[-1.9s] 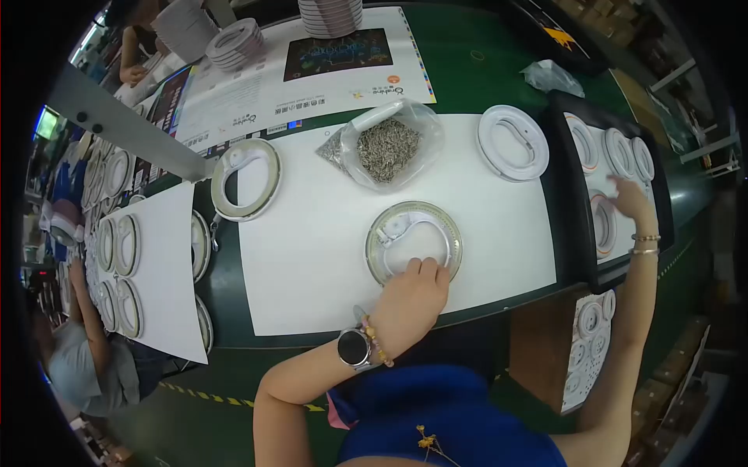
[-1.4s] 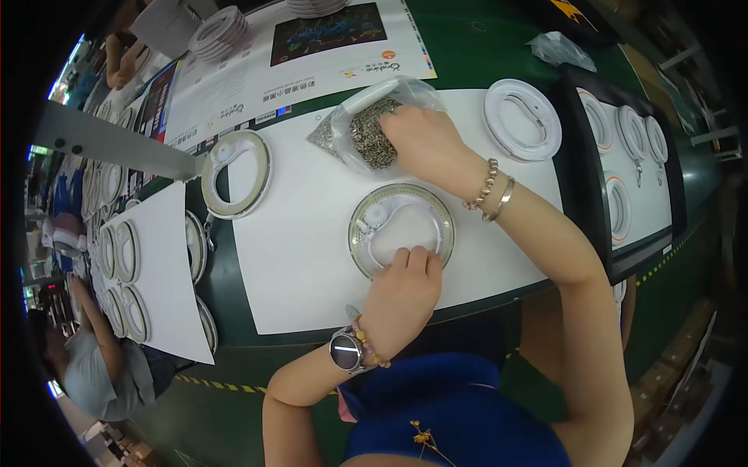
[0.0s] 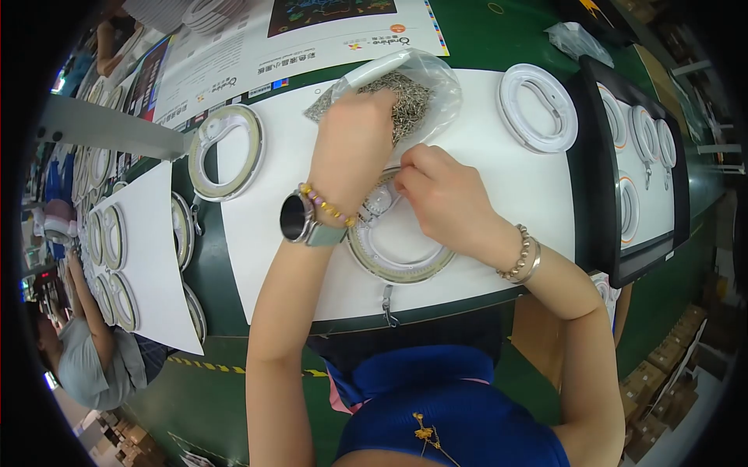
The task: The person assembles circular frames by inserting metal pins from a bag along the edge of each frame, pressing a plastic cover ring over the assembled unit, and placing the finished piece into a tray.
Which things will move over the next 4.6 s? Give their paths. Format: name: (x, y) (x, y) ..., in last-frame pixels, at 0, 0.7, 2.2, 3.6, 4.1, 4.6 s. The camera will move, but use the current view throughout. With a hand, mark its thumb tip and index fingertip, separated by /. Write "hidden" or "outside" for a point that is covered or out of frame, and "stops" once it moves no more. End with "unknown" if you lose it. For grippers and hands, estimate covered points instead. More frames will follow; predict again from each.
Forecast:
left hand: (385, 112)/(387, 107) (426, 194)/(430, 189) (377, 121)/(376, 120) (390, 120)/(379, 121) unknown
right hand: (412, 196)/(409, 186) (411, 119)/(406, 108) (416, 119)/(415, 113) unknown

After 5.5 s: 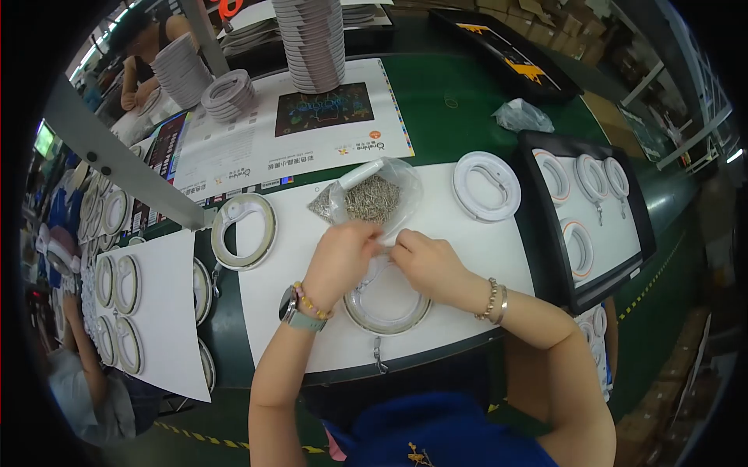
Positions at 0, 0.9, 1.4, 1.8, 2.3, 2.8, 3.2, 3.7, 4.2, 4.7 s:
left hand: (377, 244)/(380, 233) (228, 162)/(259, 128) (319, 182)/(323, 179) unknown
right hand: (404, 262)/(402, 257) (276, 4)/outside unknown

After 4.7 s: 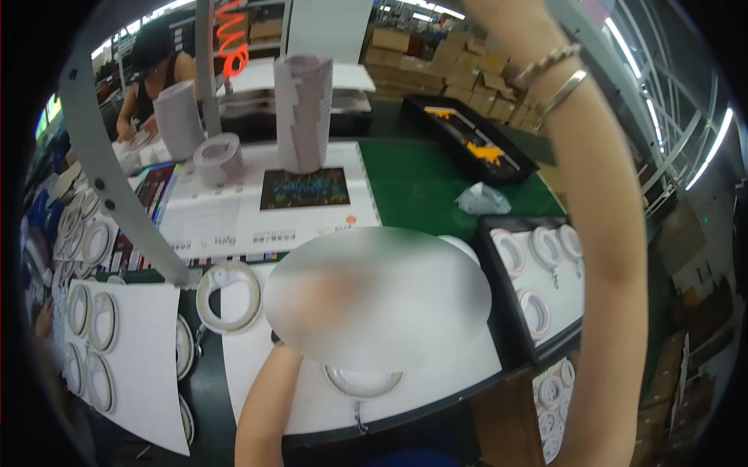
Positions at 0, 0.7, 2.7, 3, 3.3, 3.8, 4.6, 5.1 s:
right hand: outside (380, 337)/(377, 333) unknown

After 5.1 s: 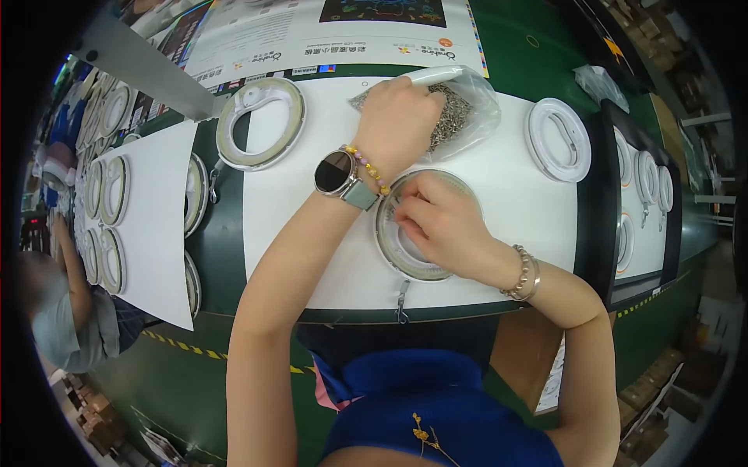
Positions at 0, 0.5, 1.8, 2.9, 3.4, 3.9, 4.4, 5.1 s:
left hand: (425, 113)/(423, 116) (423, 112)/(433, 105) (464, 234)/(471, 229) (422, 117)/(424, 118) (429, 117)/(428, 112) (422, 152)/(428, 146) (422, 263)/(434, 262) (419, 272)/(428, 266)
right hand: (405, 224)/(405, 219) (405, 223)/(400, 218) (466, 121)/(465, 116) (409, 250)/(410, 248) (414, 256)/(414, 252) (440, 123)/(438, 120) (448, 111)/(449, 113) (455, 161)/(451, 156)

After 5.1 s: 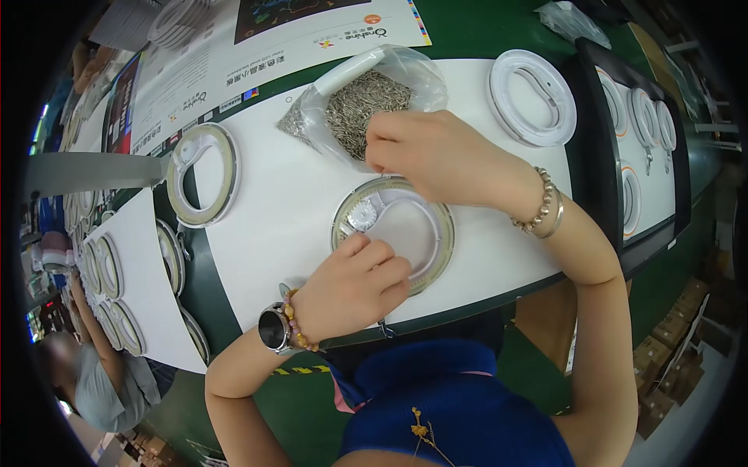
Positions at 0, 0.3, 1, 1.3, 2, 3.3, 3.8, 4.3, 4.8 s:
small metal pin: hidden hidden hidden (346, 172) (357, 188) hidden hidden hidden hidden
small metal pin: hidden hidden hidden hidden hidden (328, 209) (333, 223) hidden hidden
small metal pin: hidden hidden hidden hidden hidden hidden (402, 148) (450, 204) (453, 210)
left hand: (386, 294)/(394, 288) (345, 218)/(353, 205) (346, 122)/(351, 113) (329, 171)/(327, 166) (342, 188)/(340, 176) (314, 210)/(314, 207) (321, 223)/(321, 220) (338, 224)/(356, 195) (357, 121)/(365, 109)
right hand: (398, 165)/(391, 162) (400, 173)/(394, 167) (394, 130)/(390, 126) (382, 122)/(378, 117) (441, 172)/(437, 168) (369, 131)/(364, 126) (417, 150)/(417, 147) (463, 209)/(463, 204) (465, 212)/(465, 209)

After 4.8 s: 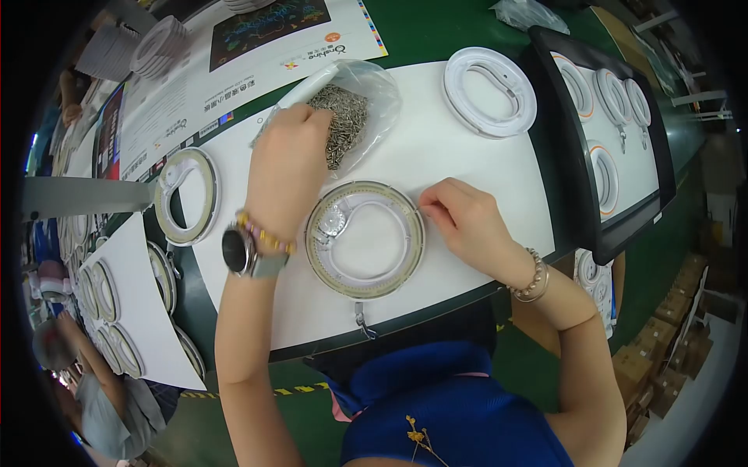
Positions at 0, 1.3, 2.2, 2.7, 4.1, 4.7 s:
left hand: (319, 134)/(326, 122) (311, 135)/(313, 124) (298, 267)/(276, 255) (304, 270)/(283, 264) (316, 130)/(318, 123) (332, 226)/(307, 201)
right hand: (428, 207)/(428, 204) (347, 137)/(340, 132) (334, 126)/(339, 121) (351, 119)/(353, 112) (432, 250)/(432, 243) (431, 252)/(431, 247)

